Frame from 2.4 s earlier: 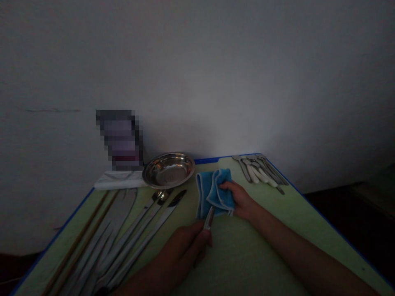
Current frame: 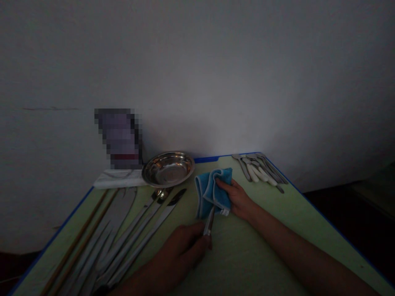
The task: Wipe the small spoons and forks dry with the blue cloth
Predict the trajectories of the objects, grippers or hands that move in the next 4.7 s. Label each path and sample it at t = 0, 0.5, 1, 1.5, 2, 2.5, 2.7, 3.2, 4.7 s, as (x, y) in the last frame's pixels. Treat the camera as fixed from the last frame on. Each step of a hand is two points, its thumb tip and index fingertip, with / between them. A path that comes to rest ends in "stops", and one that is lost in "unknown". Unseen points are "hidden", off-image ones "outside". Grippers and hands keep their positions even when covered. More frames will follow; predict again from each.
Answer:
blue cloth: (214, 192) (214, 190) (213, 191) (213, 190) (212, 191) (217, 191) (216, 192) (216, 193) (214, 183)
small steel spoon: (211, 215) (212, 215) (211, 215) (211, 216) (210, 216) (216, 217) (217, 219) (218, 220) (196, 205)
left hand: (211, 238)/(212, 252) (209, 237)/(210, 251) (209, 239)/(210, 252) (209, 240)/(209, 254) (211, 240)/(212, 253) (138, 170)/(132, 161) (137, 168)/(130, 162) (147, 175)/(142, 169) (200, 211)/(199, 201)

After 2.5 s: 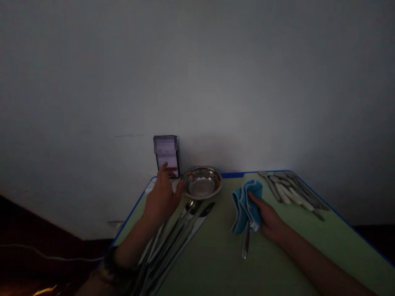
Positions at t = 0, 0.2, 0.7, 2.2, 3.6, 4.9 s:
blue cloth: (247, 206) (247, 207) (246, 209) (243, 198) (245, 201) (249, 208)
small steel spoon: (247, 233) (248, 235) (250, 236) (228, 218) (235, 220) (239, 215)
left hand: (183, 181)/(178, 173) (181, 179)/(175, 174) (188, 186)/(184, 180) (233, 224)/(231, 214) (235, 230)/(238, 218) (236, 235)/(238, 228)
right hand: (247, 193)/(243, 196) (246, 193)/(242, 195) (246, 195)/(243, 198) (250, 196)/(241, 189) (256, 193)/(247, 189) (253, 191)/(240, 193)

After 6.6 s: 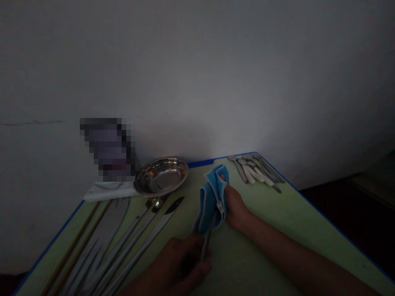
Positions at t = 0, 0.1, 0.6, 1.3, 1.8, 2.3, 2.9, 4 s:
blue cloth: (212, 198) (212, 198) (200, 204) (214, 194) (209, 193) (211, 230) (237, 219) (229, 221)
small steel spoon: (208, 235) (210, 234) (201, 233) (207, 227) (208, 229) (188, 214) (197, 215) (183, 211)
left hand: (206, 265)/(203, 264) (209, 268)/(206, 265) (203, 241)/(201, 266) (206, 245)/(201, 267) (205, 244)/(205, 269) (178, 213)/(185, 230) (173, 208)/(182, 212) (186, 215)/(182, 205)
right hand: (220, 177)/(212, 186) (219, 178)/(211, 186) (205, 193)/(202, 200) (219, 178)/(210, 183) (216, 180)/(209, 187) (204, 221)/(203, 227) (228, 213)/(229, 221) (219, 211)/(222, 217)

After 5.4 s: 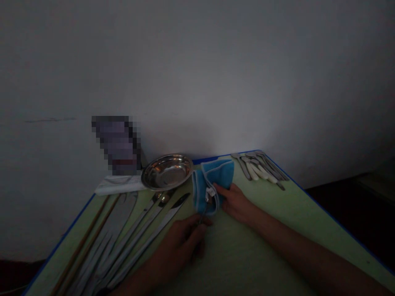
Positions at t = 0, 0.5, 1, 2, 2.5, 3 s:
blue cloth: (212, 184) (209, 187) (212, 180) (217, 189) (218, 190) (211, 203)
small steel spoon: (203, 215) (203, 211) (202, 206) (205, 206) (204, 206) hidden
left hand: (207, 225)/(212, 232) (205, 219)/(209, 232) (200, 216)/(206, 224) (200, 221)/(207, 224) (200, 221)/(207, 226) (201, 221)/(208, 231)
right hand: (214, 186)/(209, 182) (212, 189)/(207, 183) (222, 177)/(216, 173) (231, 172)/(217, 175) (225, 178)/(220, 179) (213, 188)/(206, 188)

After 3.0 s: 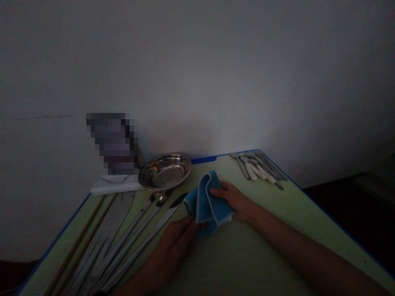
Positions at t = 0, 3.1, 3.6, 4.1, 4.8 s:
blue cloth: (209, 203) hidden (219, 188) (215, 191) (204, 195)

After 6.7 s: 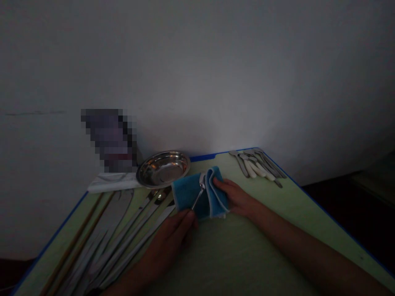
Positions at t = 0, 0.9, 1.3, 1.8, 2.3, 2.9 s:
blue cloth: (202, 194) (208, 195) (204, 197) (215, 178) (214, 183) (214, 190)
small steel spoon: (196, 203) (207, 221) (201, 214) (197, 200) (197, 195) (198, 200)
left hand: (195, 213)/(196, 233) (205, 234)/(204, 248) (196, 221)/(199, 239) (194, 212)/(200, 218) (191, 209)/(192, 219) (192, 212)/(196, 224)
right hand: (213, 179)/(207, 186) (216, 172)/(210, 183) (213, 178)/(208, 185) (223, 168)/(213, 172) (220, 178)/(211, 177) (214, 175)/(200, 179)

